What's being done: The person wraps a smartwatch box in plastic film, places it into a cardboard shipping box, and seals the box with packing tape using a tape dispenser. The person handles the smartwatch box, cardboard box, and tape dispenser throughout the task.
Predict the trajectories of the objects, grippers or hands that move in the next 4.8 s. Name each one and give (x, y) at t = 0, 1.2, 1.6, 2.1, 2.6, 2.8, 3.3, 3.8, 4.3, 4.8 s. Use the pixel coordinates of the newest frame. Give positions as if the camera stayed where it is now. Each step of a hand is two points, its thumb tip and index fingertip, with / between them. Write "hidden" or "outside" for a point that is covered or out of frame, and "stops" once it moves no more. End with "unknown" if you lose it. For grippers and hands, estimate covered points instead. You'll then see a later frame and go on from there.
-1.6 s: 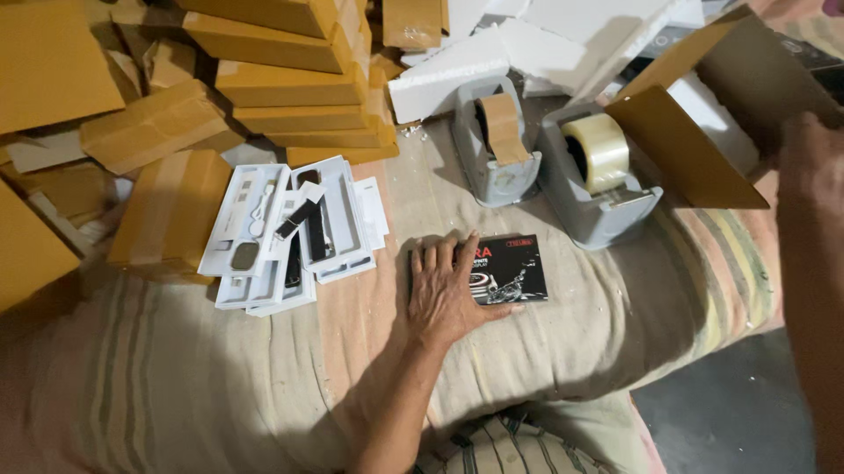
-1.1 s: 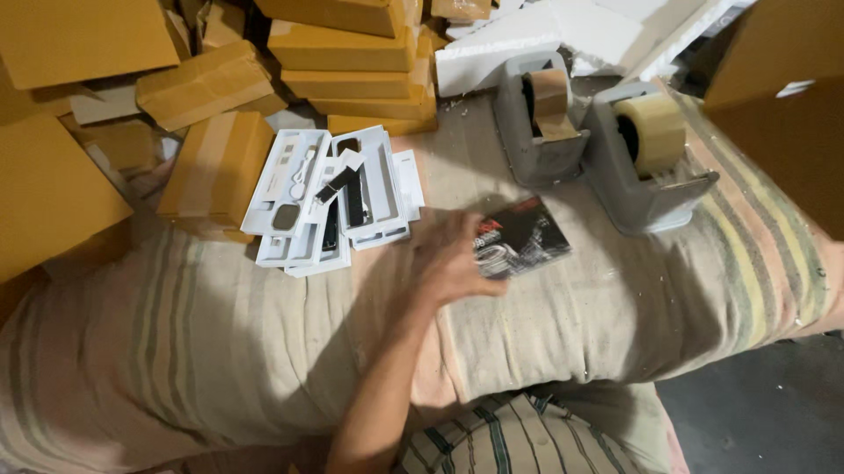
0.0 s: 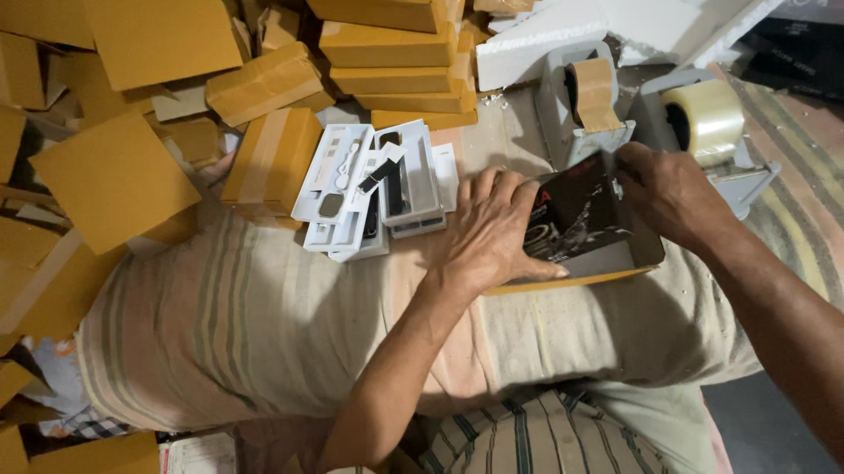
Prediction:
black smartwatch box: (575, 213) (602, 237) (601, 257) (588, 249) (568, 254) (558, 250) (536, 233) (536, 233) (536, 233) hidden
yellow-brown cardboard shipping box: (580, 258) (566, 240) (564, 249) (564, 246) (552, 247) (564, 244) (555, 249) (553, 250) (546, 259) (555, 252)
left hand: (555, 283)/(531, 186) (585, 260)/(584, 238) (574, 270)/(613, 236) (553, 250)/(593, 243) (541, 252)/(543, 253) (542, 254)/(549, 254) (538, 315)/(515, 276) (509, 258)/(463, 214) (512, 270)/(456, 222) (497, 262)/(469, 227)
right hand: (621, 175)/(620, 160) (625, 177)/(617, 146) (628, 220)/(631, 195) (636, 202)/(645, 193) (619, 273)/(644, 240) (603, 286)/(612, 260) (614, 293)/(607, 262) (610, 261)/(647, 202) (558, 235)/(561, 189) (536, 280)/(554, 211)

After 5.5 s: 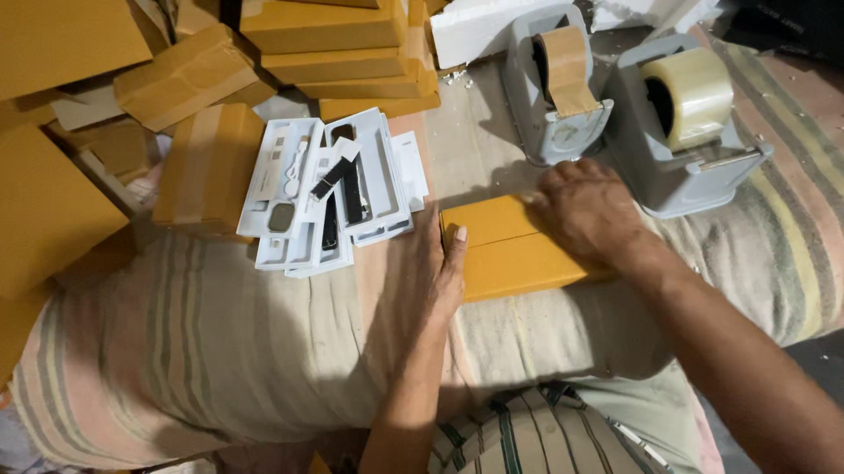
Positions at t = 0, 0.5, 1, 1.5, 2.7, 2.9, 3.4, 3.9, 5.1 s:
yellow-brown cardboard shipping box: (527, 245) (559, 242) (571, 236) (551, 252) (568, 242) (571, 247) (606, 223) (618, 221) (650, 233)
brown packing tape: (567, 72) (567, 72) (567, 72) (567, 72) (567, 72) (567, 72) (567, 72) (580, 77) (590, 92)
left hand: (463, 229)/(434, 200) (523, 250)/(509, 231) (536, 219)/(507, 202) (538, 215)/(524, 193) (553, 193)/(563, 185) (556, 197)/(560, 189) (584, 173)/(575, 169) (593, 171)/(586, 167) (622, 185)/(606, 178)
right hand: (527, 202)/(543, 190) (611, 217)/(626, 214) (600, 253)/(656, 221) (572, 291)/(625, 273) (672, 209)/(708, 201) (689, 204)/(718, 215) (629, 77)/(644, 42) (615, 100)/(638, 74) (657, 139)/(687, 106)

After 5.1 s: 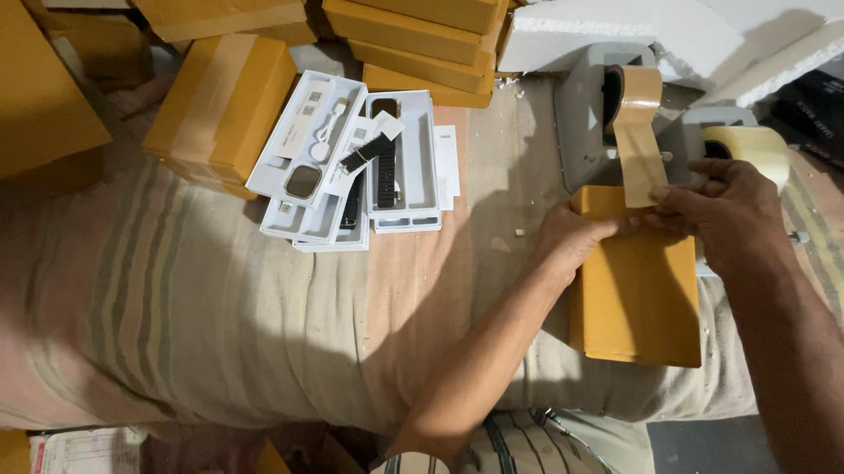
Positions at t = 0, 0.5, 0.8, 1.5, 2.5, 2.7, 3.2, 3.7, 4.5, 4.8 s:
yellow-brown cardboard shipping box: (638, 276) (645, 279) (648, 281) (647, 286) (639, 283) (636, 281) (617, 259) (641, 233) (641, 226) (654, 234)
brown packing tape: (637, 132) (640, 138) (640, 137) (641, 137) (640, 126) (636, 124) (636, 124) (640, 102) stops
left hand: (626, 225)/(609, 216) (643, 229)/(626, 207) (644, 230)/(625, 210) (647, 235)/(626, 219) (628, 232)/(630, 206) (625, 230)/(624, 210) (614, 203)/(607, 181) (653, 198)/(626, 161) (648, 221)/(602, 181) (668, 194)/(625, 192)
right hand: (669, 191)/(699, 169) (667, 199)/(714, 165) (668, 196)/(713, 163) (655, 199)/(712, 163) (613, 267)/(634, 197) (648, 271)/(654, 229) (632, 184)/(662, 177) (668, 207)/(725, 151) (675, 198)/(714, 173) (700, 187)/(706, 186)

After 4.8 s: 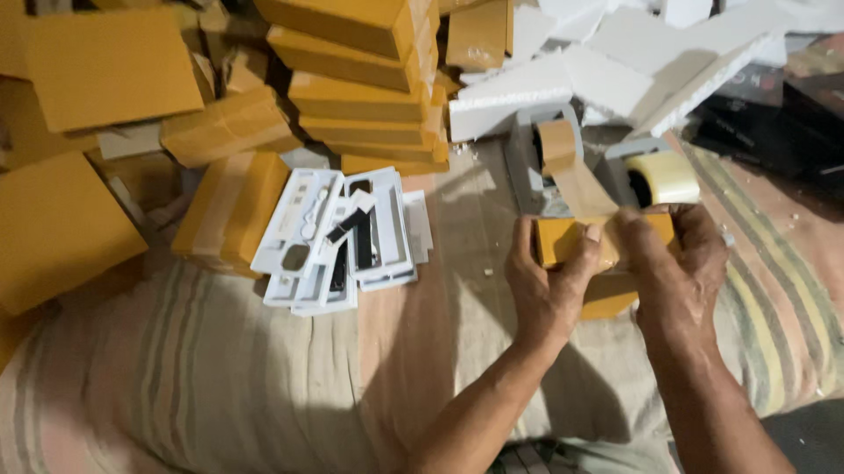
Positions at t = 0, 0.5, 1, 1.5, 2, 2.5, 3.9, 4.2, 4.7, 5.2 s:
yellow-brown cardboard shipping box: (604, 263) (604, 267) (617, 312) (608, 319) (608, 341) (608, 347) (600, 349) stops
brown packing tape: (564, 161) (565, 164) (565, 167) (565, 170) (566, 170) (564, 169) (564, 178) stops
left hand: (594, 229)/(568, 231) (572, 231)/(561, 242) (602, 341)/(564, 295) (588, 326)/(561, 303) (550, 322)/(533, 306) (569, 297)/(557, 272) (537, 291)/(533, 264) (538, 291)/(541, 265) (541, 297)/(531, 266) (548, 298)/(536, 268)
right hand: (634, 217)/(646, 213) (660, 216)/(649, 224) (654, 305)/(668, 291) (661, 305)/(659, 313) (668, 322)/(654, 315) (626, 296)/(612, 275) (638, 307)/(634, 273) (639, 309)/(633, 274) (557, 437)/(608, 347) (525, 346)/(576, 262)

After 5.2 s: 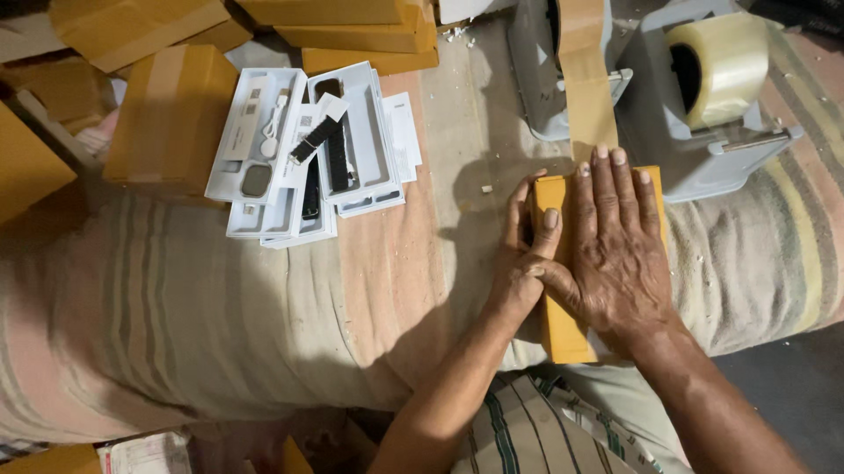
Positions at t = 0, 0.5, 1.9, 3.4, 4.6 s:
yellow-brown cardboard shipping box: (601, 263) (606, 272) (593, 267) (603, 193) (616, 217)
brown packing tape: (583, 59) (583, 59) (583, 59) (588, 25) (593, 31)
left hand: (553, 212)/(540, 178) (555, 225)/(544, 185) (545, 208)/(537, 175) (614, 137)/(564, 107) (615, 147)/(574, 162)
right hand: (527, 266)/(589, 167) (544, 385)/(600, 285) (546, 221)/(589, 144) (626, 140)/(671, 101) (685, 128)/(667, 143)

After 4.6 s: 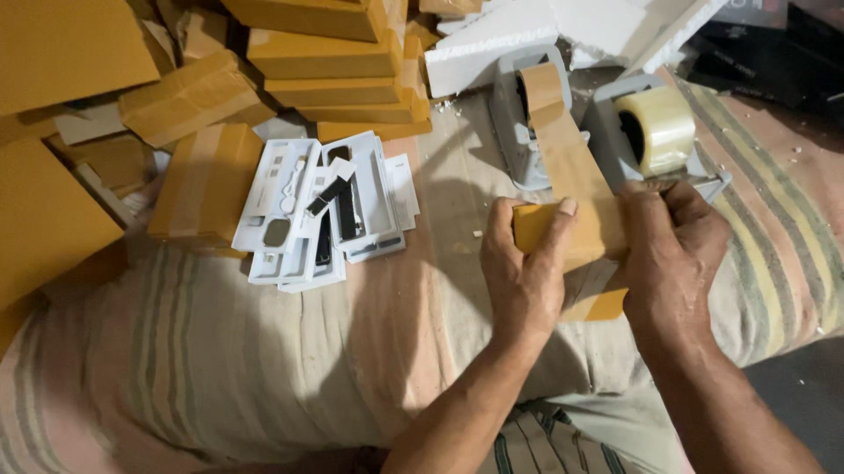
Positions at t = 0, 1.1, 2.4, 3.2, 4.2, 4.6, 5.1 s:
yellow-brown cardboard shipping box: (587, 258) (615, 311) (585, 273) (587, 273) (590, 264) (592, 272) (594, 276)
left hand: (575, 200)/(546, 213) (544, 271)/(546, 261) (535, 261)/(513, 215) (536, 264)/(516, 212) (535, 263)/(517, 206) (536, 264)/(523, 215) (535, 259)/(526, 221)
right hand: (634, 183)/(624, 195) (693, 276)/(643, 262) (630, 251)/(620, 214) (630, 252)/(625, 216) (637, 246)/(626, 203) (636, 246)/(626, 209) (628, 242)/(623, 226)

